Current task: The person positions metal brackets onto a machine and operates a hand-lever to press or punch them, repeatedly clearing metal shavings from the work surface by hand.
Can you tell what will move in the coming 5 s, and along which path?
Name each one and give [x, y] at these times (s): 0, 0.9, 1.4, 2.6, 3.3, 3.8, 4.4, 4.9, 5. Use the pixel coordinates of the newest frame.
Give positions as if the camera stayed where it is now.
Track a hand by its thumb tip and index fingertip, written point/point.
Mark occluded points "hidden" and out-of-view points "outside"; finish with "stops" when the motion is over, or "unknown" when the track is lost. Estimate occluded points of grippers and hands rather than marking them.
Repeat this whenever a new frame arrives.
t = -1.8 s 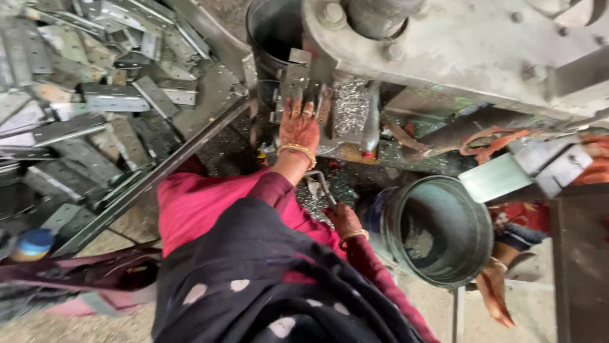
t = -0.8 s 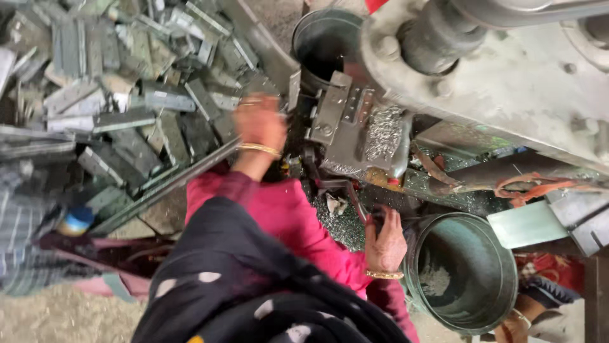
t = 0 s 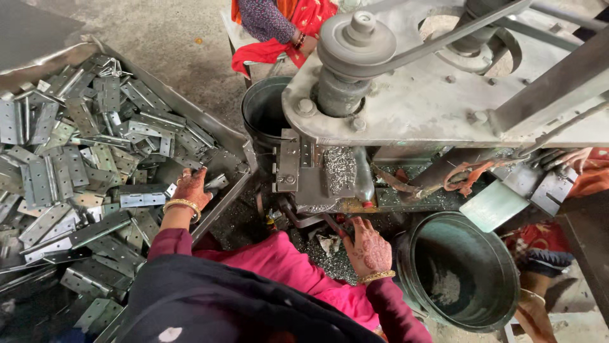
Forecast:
bent metal hand lever: [334, 225] [335, 226] [332, 224] [332, 237] [331, 235] [328, 243] [333, 237] stops
steel hinge with holes: [190, 172] [189, 172] [303, 176] [295, 168] [281, 152] [283, 149] [306, 169] [290, 176] [288, 171]
left hand: [210, 194]/[204, 169] [197, 184]/[188, 165] [301, 193]/[307, 179] [307, 186]/[302, 176] [301, 171]/[298, 166] [304, 161]/[300, 153] [313, 196]/[317, 184] [305, 195]/[301, 188] [304, 189]/[300, 181]
right hand: [344, 236]/[353, 221] [341, 236]/[353, 223] [337, 237]/[347, 218] [336, 256]/[346, 253] [337, 262]/[346, 259] [331, 258]/[336, 253] [335, 258]/[346, 242] [337, 254]/[347, 240] [336, 256]/[346, 246]

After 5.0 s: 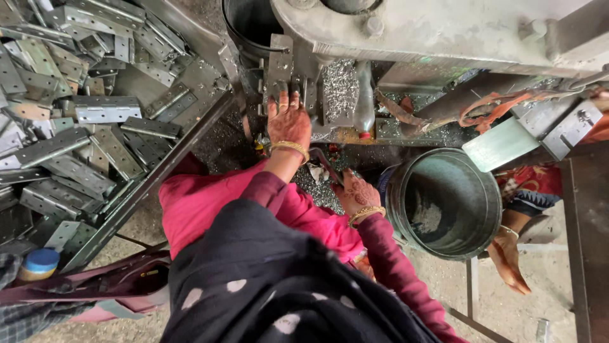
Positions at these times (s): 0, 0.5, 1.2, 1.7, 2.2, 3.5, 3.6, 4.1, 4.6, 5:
bent metal hand lever: [329, 169] [325, 178] [329, 171] [336, 172] [330, 154] [313, 164] [312, 162] [307, 166] [318, 169] [321, 171]
steel hinge with holes: [286, 91] [283, 77] [279, 69] hidden hidden hidden hidden hidden hidden hidden
steel hinge with holes: [171, 103] [171, 103] [171, 103] [182, 103] [189, 102] [293, 110] [292, 110] [287, 97] [281, 94] [280, 93]
left hand: [304, 114]/[300, 104] [304, 99]/[301, 85] [298, 104]/[297, 94] [228, 108]/[220, 96] [192, 119]/[180, 97] [278, 138]/[275, 121] [277, 139]/[274, 121] [274, 121]/[273, 108] [286, 117]/[284, 102] [292, 115]/[291, 104]
right hand: [332, 190]/[343, 181] [329, 191]/[340, 192] [331, 195]/[341, 192] [352, 182]/[363, 168] [341, 165]/[354, 147] [311, 181]/[327, 163] [311, 180]/[326, 160] [311, 177]/[323, 162] [322, 188]/[332, 173] [324, 191]/[334, 186]

